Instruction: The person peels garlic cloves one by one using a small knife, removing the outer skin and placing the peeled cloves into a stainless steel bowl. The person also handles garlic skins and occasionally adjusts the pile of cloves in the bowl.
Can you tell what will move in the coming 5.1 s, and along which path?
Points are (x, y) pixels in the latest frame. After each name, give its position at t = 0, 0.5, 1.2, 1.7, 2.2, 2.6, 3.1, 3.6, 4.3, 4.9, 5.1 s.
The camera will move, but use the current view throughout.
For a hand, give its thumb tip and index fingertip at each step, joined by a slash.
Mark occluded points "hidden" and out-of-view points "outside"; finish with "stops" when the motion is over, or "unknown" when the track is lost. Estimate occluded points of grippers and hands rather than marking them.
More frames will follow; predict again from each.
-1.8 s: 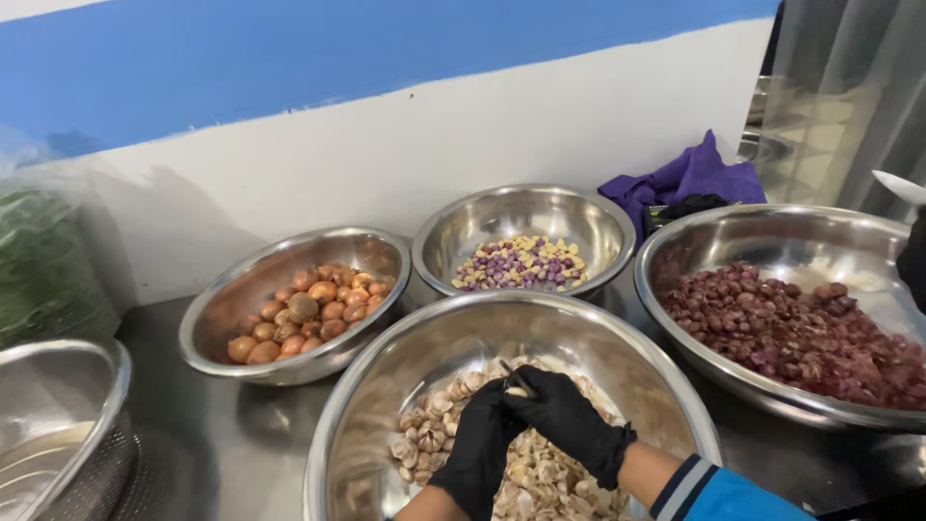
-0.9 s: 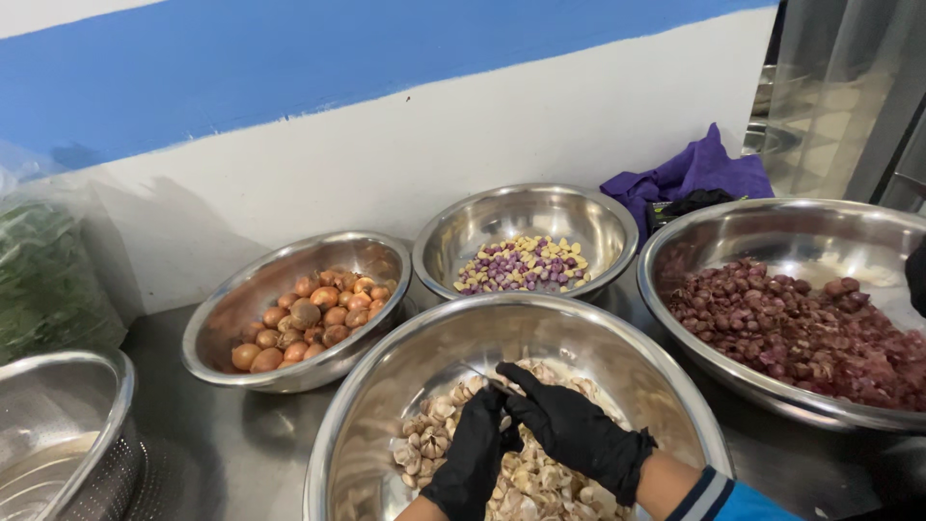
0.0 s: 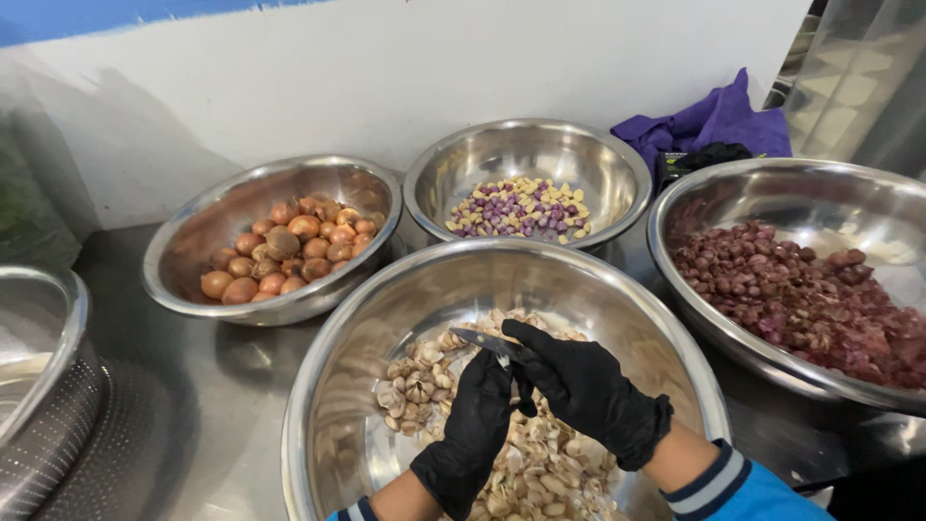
small paring knife: (509, 350) (473, 350) (536, 359) (520, 351) (564, 307) (521, 362) (520, 360) (520, 338) (523, 345) (509, 360) (520, 355)
garlic clove: (503, 360) (450, 359) (514, 360) (520, 357) (530, 368) (511, 339) (511, 343) (516, 350) (517, 351) stops
left hand: (505, 364)/(520, 353) (484, 364)/(502, 363) (505, 376)/(517, 360) (520, 360)/(526, 359) (523, 363)/(538, 364) (495, 345)/(507, 334) (504, 358)/(512, 338) (509, 367)/(511, 343) (511, 366)/(513, 348) (508, 377)/(500, 350) (512, 372)/(513, 353)
right hand: (525, 368)/(511, 327) (501, 372)/(497, 350) (545, 368)/(540, 366) (545, 374)/(539, 357) (574, 336)/(563, 340) (539, 381)/(525, 333) (540, 381)/(522, 338) (545, 376)/(530, 345) (541, 375)/(528, 349) (535, 390)/(518, 352) (536, 378)/(525, 348)

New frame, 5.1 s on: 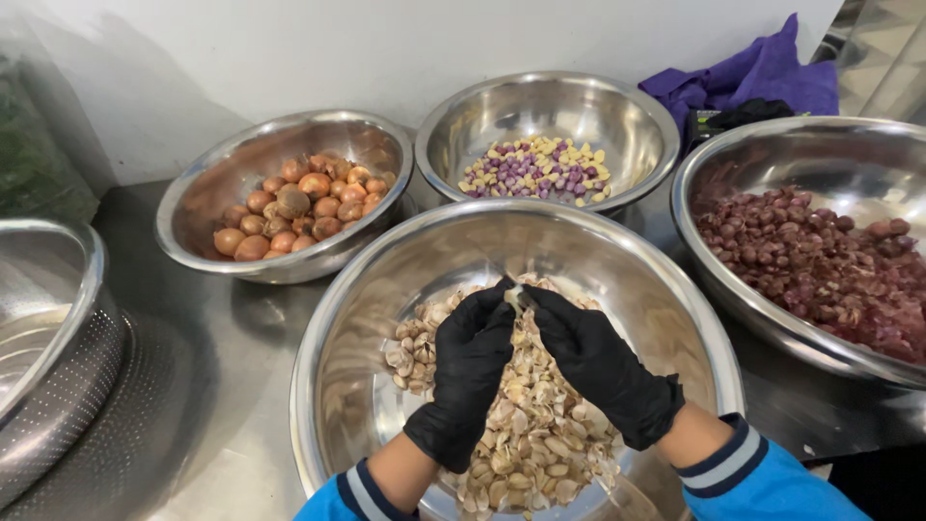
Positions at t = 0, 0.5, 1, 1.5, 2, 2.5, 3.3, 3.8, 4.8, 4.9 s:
small paring knife: (521, 294) (517, 284) (508, 285) (527, 273) (525, 281) (521, 285) (520, 287) (538, 276) (511, 295) (515, 292)
left hand: (510, 315)/(513, 294) (501, 306)/(506, 280) (508, 310)/(504, 288) (514, 301)/(518, 283) (508, 310)/(507, 294) (521, 316)/(518, 302) (518, 313)/(520, 295) (507, 307)/(519, 275) (502, 312)/(513, 307) (503, 311)/(514, 307)
right hand: (539, 322)/(528, 286) (536, 326)/(525, 286) (532, 322)/(518, 290) (546, 305)/(522, 293) (542, 310)/(526, 288) (536, 314)/(522, 298) (537, 316)/(528, 296) (556, 304)/(552, 258) (538, 331)/(521, 289) (544, 325)/(527, 287)

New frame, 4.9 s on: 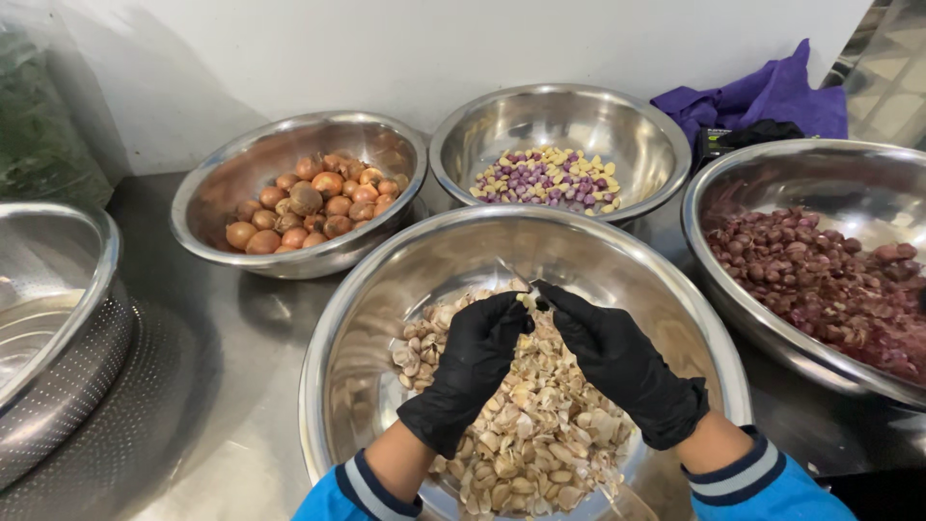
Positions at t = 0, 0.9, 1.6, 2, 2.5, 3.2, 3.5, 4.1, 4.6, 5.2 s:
small paring knife: (532, 292) (570, 321) (536, 290) (528, 314) (529, 317) (546, 301) (556, 295) (535, 302) (529, 323) (559, 303)
garlic clove: hidden hidden (515, 300) (518, 311) (511, 323) (536, 319) (549, 315) (533, 320) (526, 338) (533, 326)
left hand: (519, 311)/(530, 308) (548, 212)/(547, 198) (509, 320)/(515, 288) (520, 327)/(529, 296) (522, 332)/(528, 318) (543, 338)/(528, 338) (552, 347)/(553, 349) (536, 330)/(555, 348) (527, 347)/(526, 327) (537, 330)/(535, 318)
right hand: (559, 327)/(545, 289) (574, 338)/(571, 312) (558, 328)/(541, 298) (541, 334)/(536, 286) (543, 339)/(536, 286) (561, 332)/(547, 315) (562, 313)/(544, 331) (551, 329)/(545, 297) (536, 338)/(532, 302) (572, 315)/(557, 333)

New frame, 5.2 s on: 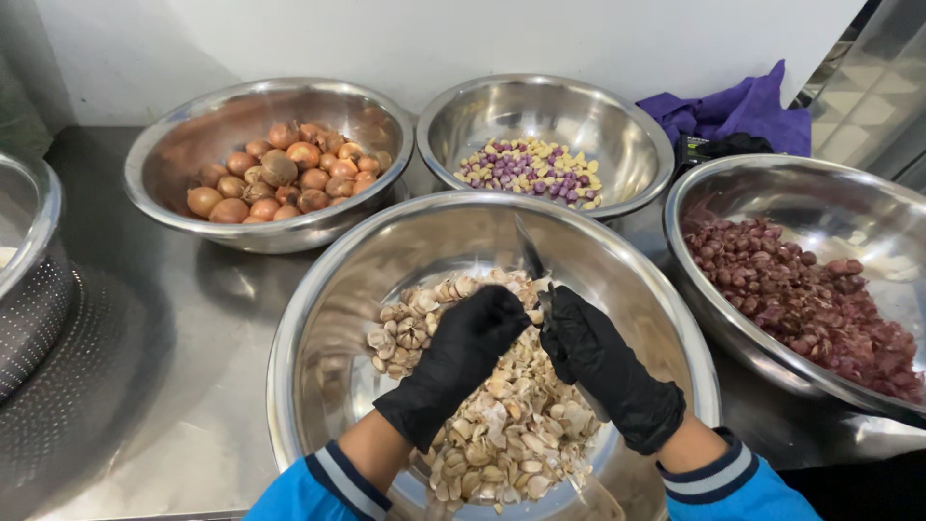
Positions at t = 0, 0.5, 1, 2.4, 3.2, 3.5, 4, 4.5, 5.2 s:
small paring knife: (547, 297) (539, 294) (548, 297) (528, 287) (530, 300) (545, 302) (556, 295) (518, 303) (524, 300)
garlic clove: (522, 319) (529, 309) (533, 307) (515, 296) (519, 300) (511, 293) (497, 286) (507, 296) (505, 298)
left hand: (524, 322)/(523, 310) (522, 323)/(532, 296) (528, 320)/(538, 298) (510, 311)/(513, 281) (514, 311)/(508, 283) (503, 306)/(513, 282) (493, 295)/(502, 272) (500, 308)/(503, 282) (505, 311)/(512, 282)
right hand: (560, 310)/(542, 327) (548, 311)/(534, 326) (556, 315)/(536, 314) (553, 333)/(537, 283) (547, 320)/(526, 329) (558, 314)/(537, 330) (562, 319)/(555, 267) (532, 332)/(520, 284) (544, 335)/(546, 302)

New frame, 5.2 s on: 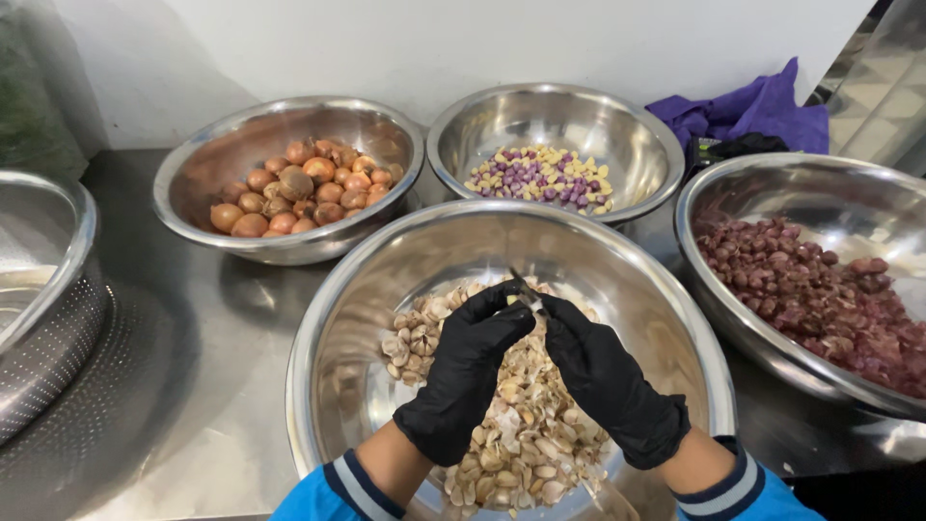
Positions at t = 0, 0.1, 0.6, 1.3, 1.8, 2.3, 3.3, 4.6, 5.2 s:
small paring knife: (534, 302) (532, 305) (583, 315) (656, 368) (637, 361) (601, 349) (596, 361) (583, 361) (600, 358)
garlic clove: (514, 301) (510, 299) (481, 284) hidden hidden hidden hidden hidden hidden
garlic clove: hidden hidden hidden hidden hidden (545, 356) (582, 373) (575, 362) (588, 372)
left hand: (515, 313)/(521, 285) (516, 314)/(520, 284) (478, 300)/(477, 262) (552, 380)/(563, 375) (557, 373)/(566, 365) (545, 372)/(551, 342) (568, 382)/(579, 363) (563, 370)/(562, 358) (568, 379)/(576, 361)
right hand: (555, 337)/(556, 304) (553, 338)/(551, 306) (589, 341)/(577, 286) (650, 384)/(628, 352) (626, 385)/(609, 347) (615, 380)/(599, 339) (606, 394)/(610, 363) (595, 383)/(586, 340) (605, 388)/(612, 359)

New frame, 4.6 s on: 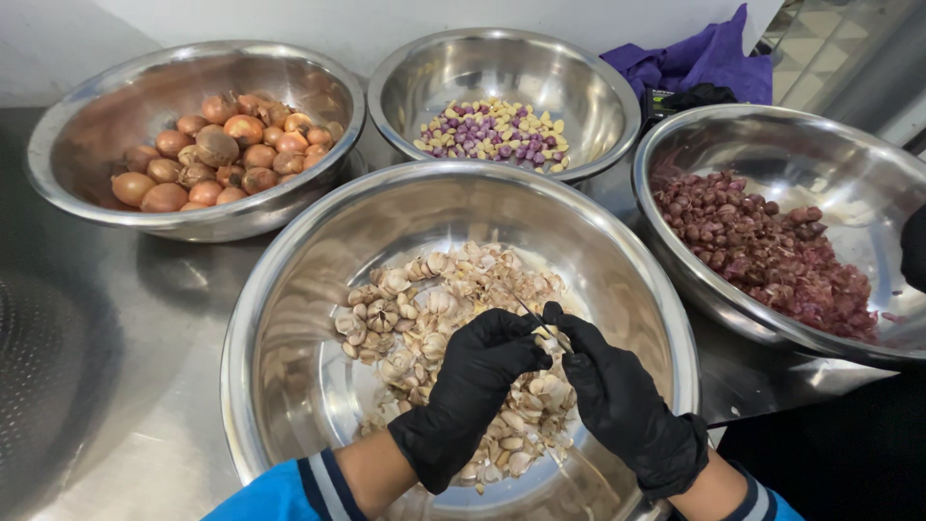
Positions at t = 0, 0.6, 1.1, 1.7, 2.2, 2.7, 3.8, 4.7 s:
small paring knife: (554, 336) (570, 329) (584, 318) (546, 341) (558, 338) (564, 326) (545, 336) (583, 316)
left hand: (533, 347)/(532, 333) (539, 356)/(546, 336) (536, 340)/(547, 328) (530, 339)/(533, 300) (530, 338)/(535, 307) (540, 341)/(542, 315) (541, 353)/(540, 322) (532, 339)/(544, 310)
right hand: (567, 358)/(556, 312) (576, 361)/(582, 330) (590, 338)/(591, 314) (562, 365)/(553, 318) (571, 372)/(562, 328) (572, 364)/(575, 323) (565, 367)/(556, 325) (597, 347)/(591, 319)

